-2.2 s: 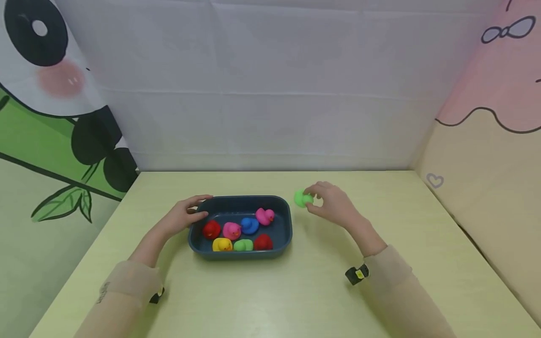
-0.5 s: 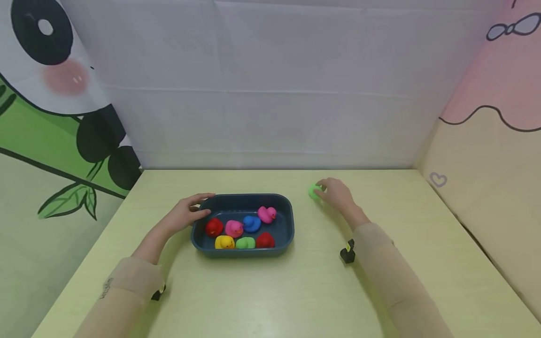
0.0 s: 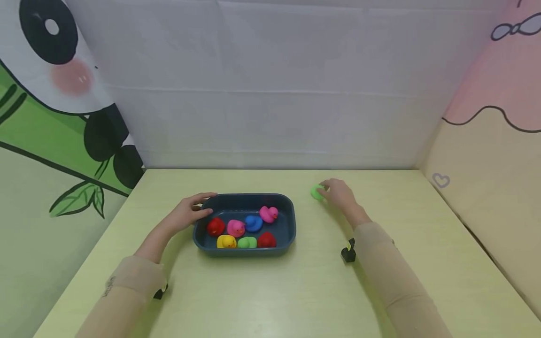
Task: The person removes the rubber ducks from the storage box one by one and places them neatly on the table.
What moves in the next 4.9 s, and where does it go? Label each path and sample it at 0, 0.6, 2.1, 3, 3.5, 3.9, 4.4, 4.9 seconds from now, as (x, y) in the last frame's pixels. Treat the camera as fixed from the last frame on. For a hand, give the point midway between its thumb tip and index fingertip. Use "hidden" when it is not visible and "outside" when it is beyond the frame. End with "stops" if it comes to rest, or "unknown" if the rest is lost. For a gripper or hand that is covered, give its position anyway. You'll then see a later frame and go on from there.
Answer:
right hand: (310, 187) (317, 177) (272, 203) (256, 234) (260, 240) (259, 240) (258, 239) (251, 246)

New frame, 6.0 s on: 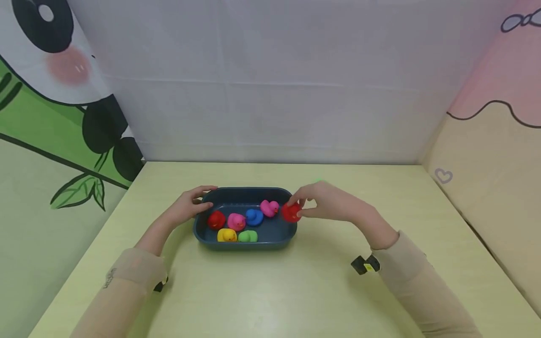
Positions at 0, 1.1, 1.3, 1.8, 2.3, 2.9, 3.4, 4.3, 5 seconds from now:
red rubber duck: (291, 212) (332, 191) (339, 188) (341, 184) (338, 187) stops
right hand: (287, 211) (326, 193) (333, 190) (335, 185) (332, 188) (330, 186) (330, 185) (326, 176) (305, 179)

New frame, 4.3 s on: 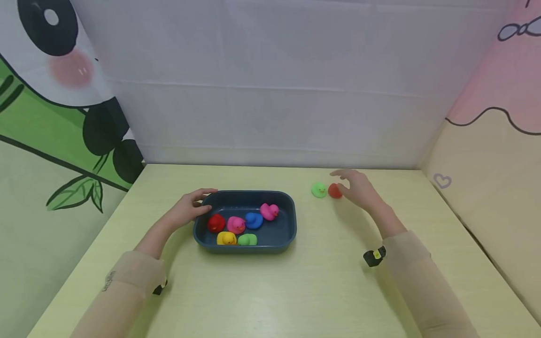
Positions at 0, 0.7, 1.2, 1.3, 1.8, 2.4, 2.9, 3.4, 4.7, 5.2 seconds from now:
pink rubber duck: (269, 211) (269, 211) (269, 211) (269, 211) (269, 211) (269, 211) (269, 211) (270, 211) (273, 208) (277, 204)
right hand: (327, 180) (307, 183) (289, 192) (286, 195) (277, 202) (270, 207) (266, 207) (266, 208) (268, 207) (272, 204)

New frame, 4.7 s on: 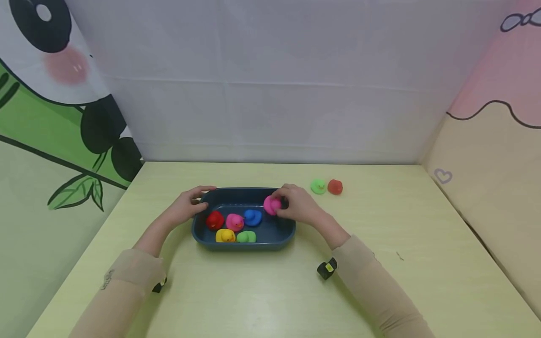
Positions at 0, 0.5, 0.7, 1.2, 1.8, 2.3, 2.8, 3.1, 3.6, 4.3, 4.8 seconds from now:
pink rubber duck: (272, 205) (276, 201) (279, 198) (294, 188) (317, 177) (339, 172) (354, 170) (356, 173) (356, 180) (354, 187) (353, 186)
right hand: (267, 205) (270, 202) (274, 199) (289, 190) (310, 180) (332, 173) (347, 170) (350, 174) (351, 181) (346, 185) (346, 183)

